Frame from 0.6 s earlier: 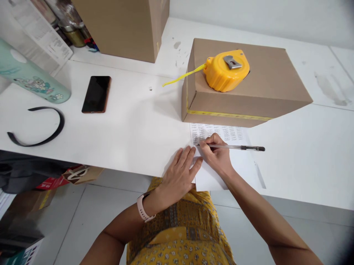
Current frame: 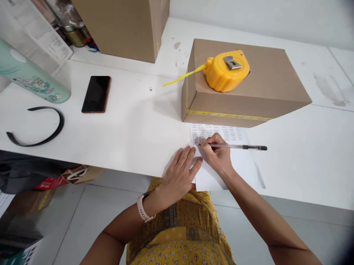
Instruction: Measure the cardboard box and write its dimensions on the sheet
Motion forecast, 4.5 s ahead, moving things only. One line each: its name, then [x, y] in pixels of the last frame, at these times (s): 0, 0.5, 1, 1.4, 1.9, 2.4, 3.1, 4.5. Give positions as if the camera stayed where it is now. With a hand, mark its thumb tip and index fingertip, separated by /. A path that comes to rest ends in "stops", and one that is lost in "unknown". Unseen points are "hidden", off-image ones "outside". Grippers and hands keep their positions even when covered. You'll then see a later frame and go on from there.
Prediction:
clear pen with black cap: [233, 146] [232, 146] [233, 146] [233, 146] [233, 146] [234, 146] [234, 146] [273, 154]
right hand: [202, 141]/[208, 147] [202, 142]/[208, 148] [202, 142]/[208, 147] [203, 142]/[209, 147] [203, 143]/[209, 147] [204, 142]/[210, 147] [204, 142]/[211, 147] [286, 150]/[285, 141]

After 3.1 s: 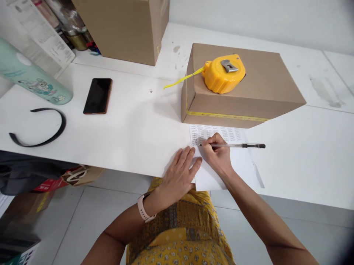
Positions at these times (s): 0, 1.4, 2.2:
clear pen with black cap: [233, 146] [271, 154] [300, 178]
yellow tape measure: [223, 74] [223, 74] [260, 95]
right hand: [203, 143]/[210, 147] [283, 151]/[283, 141] [349, 151]/[327, 141]

